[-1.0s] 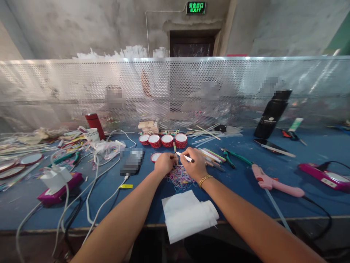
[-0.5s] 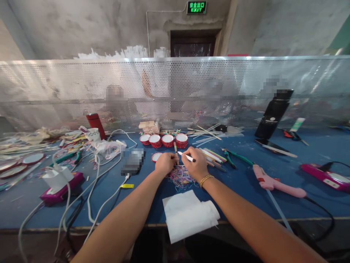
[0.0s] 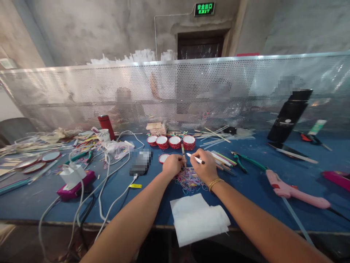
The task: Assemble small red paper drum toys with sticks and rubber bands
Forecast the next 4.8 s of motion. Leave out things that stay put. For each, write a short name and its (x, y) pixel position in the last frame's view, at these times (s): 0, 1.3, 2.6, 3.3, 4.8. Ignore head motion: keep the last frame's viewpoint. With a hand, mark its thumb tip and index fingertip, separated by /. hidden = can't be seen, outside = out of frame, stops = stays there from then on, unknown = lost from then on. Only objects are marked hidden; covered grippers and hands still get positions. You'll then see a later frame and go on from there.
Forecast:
right hand: (193, 156)/(194, 160) (190, 159)/(190, 154) (191, 158)/(190, 152) stops

